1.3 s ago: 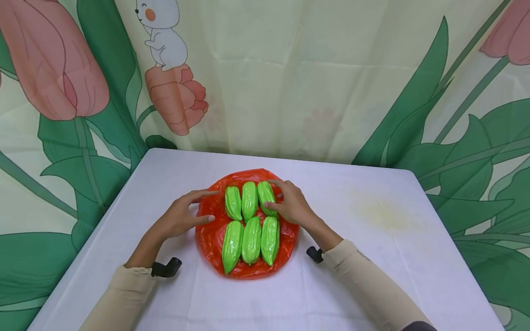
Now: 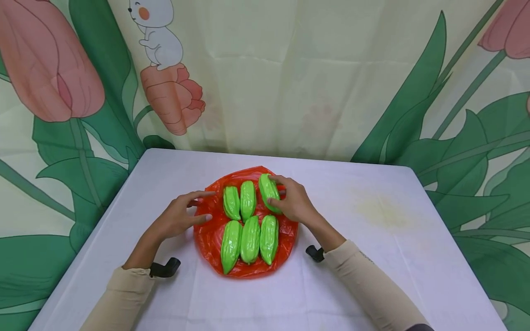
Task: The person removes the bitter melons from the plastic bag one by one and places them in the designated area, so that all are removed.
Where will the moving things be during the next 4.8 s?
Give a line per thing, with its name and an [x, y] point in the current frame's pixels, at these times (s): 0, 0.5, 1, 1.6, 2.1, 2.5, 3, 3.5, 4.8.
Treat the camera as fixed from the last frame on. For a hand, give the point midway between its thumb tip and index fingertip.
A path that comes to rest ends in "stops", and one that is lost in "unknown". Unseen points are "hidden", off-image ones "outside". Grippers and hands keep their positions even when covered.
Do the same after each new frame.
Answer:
green bitter melon: [269, 193] [281, 186] [299, 186] [303, 194] stops
right hand: [270, 189] [283, 181] [301, 181] [306, 188] [307, 190] [310, 189] [313, 183] [298, 177] [252, 189]

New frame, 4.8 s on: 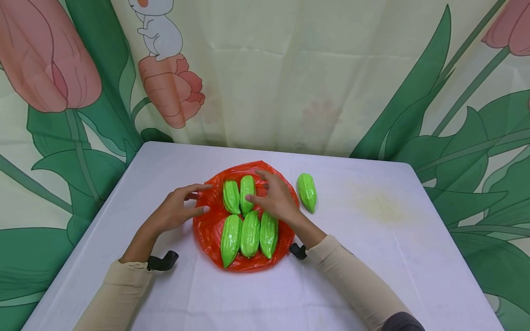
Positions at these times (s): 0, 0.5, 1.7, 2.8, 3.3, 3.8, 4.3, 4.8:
green bitter melon: [247, 194] [247, 194] [251, 188] [288, 177] [312, 176] [324, 181] [324, 190] [323, 191]
right hand: [252, 184] [249, 188] [251, 184] [292, 173] [315, 171] [328, 176] [329, 184] [328, 185]

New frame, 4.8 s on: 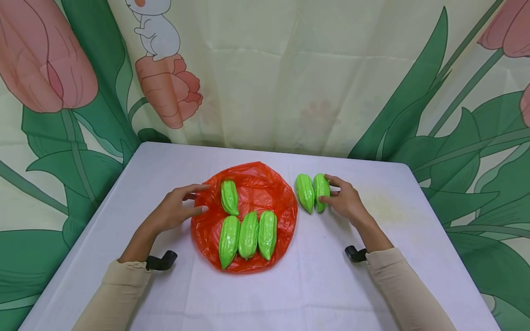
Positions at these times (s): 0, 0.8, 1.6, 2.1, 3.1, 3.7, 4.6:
green bitter melon: [229, 198] [229, 198] [229, 198] [229, 198] [231, 195] [236, 192] [269, 176]
right hand: [326, 186] [302, 174] [248, 183] [234, 189] [229, 193] [237, 192] [271, 176]

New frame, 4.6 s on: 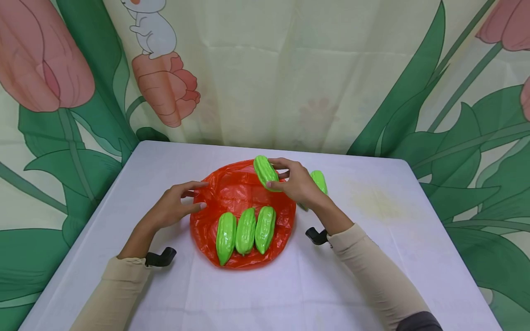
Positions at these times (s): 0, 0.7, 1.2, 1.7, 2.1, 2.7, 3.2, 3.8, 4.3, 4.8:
green bitter melon: [267, 173] [294, 174] [309, 174] [325, 174] [330, 177] [333, 184] stops
right hand: [269, 173] [298, 173] [314, 173] [330, 173] [335, 175] [339, 183] [339, 187] [341, 183] [337, 183] [327, 188]

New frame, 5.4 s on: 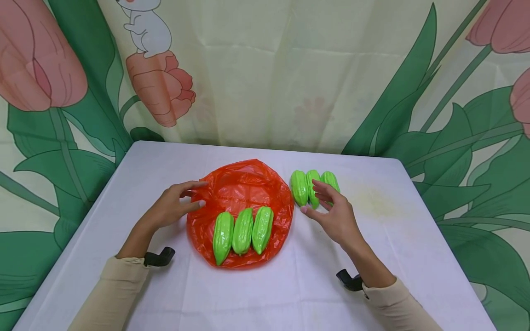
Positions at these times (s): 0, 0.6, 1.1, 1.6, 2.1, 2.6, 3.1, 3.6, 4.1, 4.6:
green bitter melon: [262, 229] [262, 229] [262, 229] [262, 229] [262, 229] [265, 228] [265, 228] [267, 225] [275, 216] [290, 204]
right hand: [310, 195] [298, 204] [287, 212] [277, 220] [270, 223] [267, 223] [267, 223] [271, 219] [280, 210] [295, 198]

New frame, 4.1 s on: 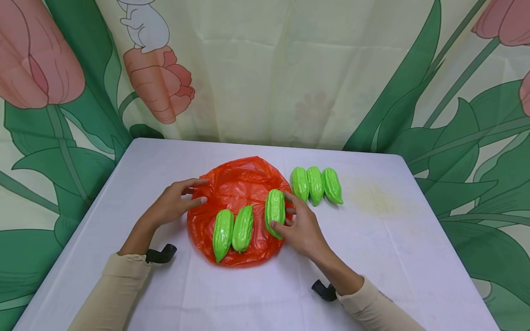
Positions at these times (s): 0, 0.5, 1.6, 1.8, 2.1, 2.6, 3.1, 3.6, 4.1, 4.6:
green bitter melon: [275, 213] [290, 201] [308, 209] [308, 211] [307, 217] [309, 220] [306, 221] [304, 220] stops
right hand: [280, 208] [296, 196] [313, 204] [313, 207] [312, 212] [313, 215] [312, 217] [310, 216] [311, 210] [309, 203]

